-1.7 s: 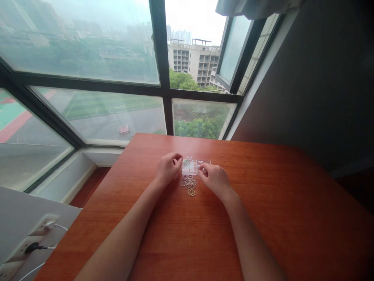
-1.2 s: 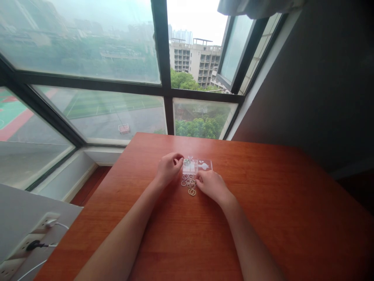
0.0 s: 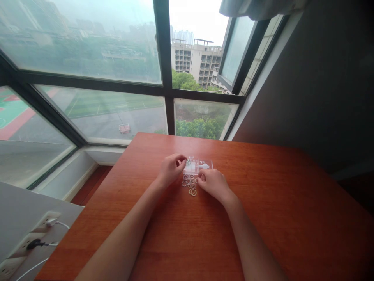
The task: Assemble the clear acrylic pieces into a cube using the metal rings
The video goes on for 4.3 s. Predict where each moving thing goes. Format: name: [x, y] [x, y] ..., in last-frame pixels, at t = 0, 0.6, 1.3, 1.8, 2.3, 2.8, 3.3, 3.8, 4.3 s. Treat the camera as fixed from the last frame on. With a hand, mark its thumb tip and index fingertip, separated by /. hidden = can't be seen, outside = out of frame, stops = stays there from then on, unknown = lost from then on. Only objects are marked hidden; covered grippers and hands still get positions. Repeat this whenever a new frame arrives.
small pale ring: [196, 180] [198, 168] hidden hidden hidden hidden hidden hidden hidden
small pink ring: hidden hidden hidden hidden [187, 178] [190, 178] [196, 165] stops
left hand: [185, 161]/[187, 162] [198, 169]/[198, 172] [184, 159]/[183, 161] [183, 161]/[185, 162] [183, 160]/[185, 160] [184, 161]/[186, 160] [194, 165]/[195, 166] [196, 166]/[195, 168] [191, 163]/[191, 165]
right hand: [200, 179]/[200, 180] [202, 168]/[202, 169] [201, 169]/[200, 169] [199, 173]/[197, 173] [189, 179]/[189, 178] [191, 181]/[191, 182] [197, 167]/[196, 170] [198, 166]/[198, 168] [197, 171]/[197, 172]

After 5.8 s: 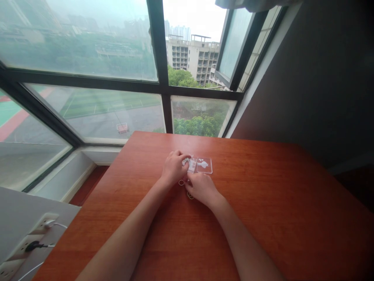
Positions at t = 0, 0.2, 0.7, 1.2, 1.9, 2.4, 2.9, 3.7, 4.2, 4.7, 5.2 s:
small pink ring: [186, 181] [185, 181] [186, 180] [196, 163] [196, 160] hidden hidden hidden hidden hidden hidden
small pink ring: hidden hidden hidden hidden hidden hidden [188, 177] [188, 175] [196, 161] stops
left hand: [186, 162]/[191, 158] [188, 163]/[192, 159] [184, 163]/[188, 157] [188, 164]/[191, 160] [193, 161]/[193, 162] [191, 158]/[192, 157] [182, 158]/[184, 157] [183, 159]/[186, 159] [194, 163]/[196, 162] [194, 163]/[195, 164] [188, 158]/[189, 157]
right hand: [187, 181]/[187, 182] [186, 181]/[188, 182] [186, 182]/[187, 183] [196, 165]/[196, 168] [199, 163]/[199, 163] [200, 165]/[199, 166] [189, 178]/[189, 178] [189, 178]/[189, 178] [196, 163]/[196, 166] [198, 162]/[198, 164] [199, 160]/[200, 162]

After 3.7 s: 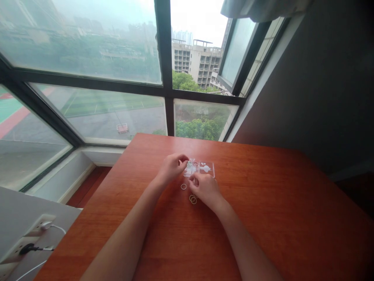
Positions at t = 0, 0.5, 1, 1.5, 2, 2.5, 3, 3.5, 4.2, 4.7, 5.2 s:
small pink ring: [191, 179] [199, 165] [199, 165] [201, 164] hidden hidden hidden hidden hidden hidden hidden
small pastel ring: hidden hidden hidden hidden [196, 194] [196, 193] [203, 168] [202, 168] hidden hidden hidden
left hand: [186, 162]/[188, 162] [197, 166]/[199, 166] [197, 167]/[198, 167] [190, 162]/[192, 161] [185, 162]/[187, 161] [185, 161]/[186, 161] [192, 163]/[193, 164] [199, 170]/[201, 170] [189, 163]/[190, 163] [184, 169]/[185, 171] [185, 170]/[187, 172]
right hand: [191, 182]/[191, 182] [200, 167]/[199, 170] [202, 166]/[201, 168] [203, 164]/[203, 166] [200, 180]/[200, 182] [199, 193]/[198, 194] [203, 170]/[205, 171] [204, 168]/[205, 170] [203, 170]/[201, 172] [203, 186]/[200, 188] [201, 188]/[198, 190]

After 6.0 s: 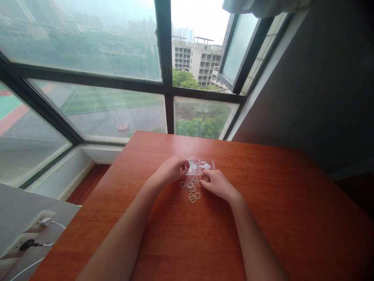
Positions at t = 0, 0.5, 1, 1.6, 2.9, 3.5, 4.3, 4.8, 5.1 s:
small yellow ring: [200, 183] [198, 167] [194, 166] hidden hidden hidden hidden hidden hidden
small yellow ring: [198, 196] [198, 196] [198, 196] [198, 196] [198, 168] hidden hidden hidden hidden
small yellow ring: [192, 199] [192, 199] [192, 199] [192, 199] [192, 199] [192, 199] [192, 199] [198, 169] [198, 169]
left hand: [186, 170]/[187, 172] [195, 168]/[195, 171] [192, 168]/[192, 170] [187, 165]/[187, 167] [195, 169]/[194, 171] [187, 166]/[187, 169] [187, 166]/[188, 168] [192, 167]/[192, 170] [197, 171]/[197, 173]
right hand: [203, 182]/[202, 184] [201, 170]/[201, 170] [201, 170]/[200, 170] [203, 170]/[201, 170] [202, 171]/[200, 170] [202, 172]/[199, 173] [196, 197]/[193, 200] [201, 171]/[200, 171] [201, 170]/[200, 170]

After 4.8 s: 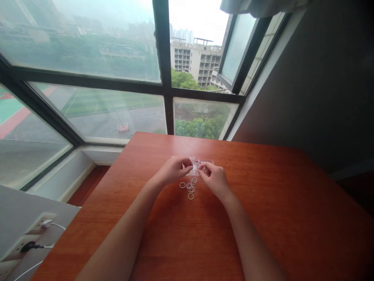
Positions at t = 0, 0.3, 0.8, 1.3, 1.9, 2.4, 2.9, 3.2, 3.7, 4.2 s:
small pale yellow ring: [191, 196] [191, 196] [191, 196] [191, 196] [190, 188] [195, 170] hidden hidden hidden hidden
left hand: [192, 168]/[192, 171] [196, 171]/[196, 174] [187, 168]/[187, 170] [183, 166]/[184, 169] [186, 168]/[186, 172] [192, 169]/[192, 173] [186, 166]/[187, 168] [186, 166]/[186, 168] [186, 167]/[187, 169] [189, 168]/[188, 171]
right hand: [200, 172]/[199, 172] [200, 170]/[200, 170] [199, 172]/[198, 172] [196, 185]/[190, 187] [194, 186]/[192, 188] [198, 172]/[196, 172] [193, 191]/[192, 195] [196, 182]/[193, 185] [192, 188]/[188, 190] [194, 176]/[192, 176]

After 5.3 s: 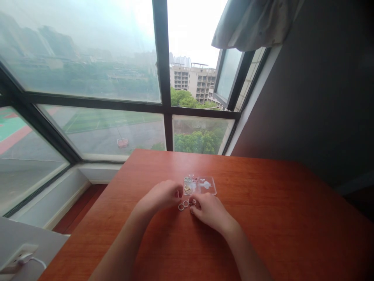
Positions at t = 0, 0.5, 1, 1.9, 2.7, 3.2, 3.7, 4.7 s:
small white ring: [181, 207] [183, 207] [182, 218] [185, 215] [185, 214] hidden hidden hidden
small white ring: [192, 204] [193, 203] [196, 190] [200, 183] hidden hidden hidden hidden
left hand: [179, 200]/[179, 202] [184, 205]/[180, 209] [179, 207]/[181, 209] [182, 209]/[182, 214] [181, 209]/[181, 214] [186, 195]/[186, 198] [186, 201]/[186, 205] [187, 183]/[188, 186]
right hand: [195, 208]/[190, 206] [197, 206]/[193, 206] [198, 191]/[196, 193] [203, 187]/[200, 186] [200, 192]/[198, 193] [201, 196]/[198, 197] [200, 197]/[197, 198] [198, 203]/[195, 204]

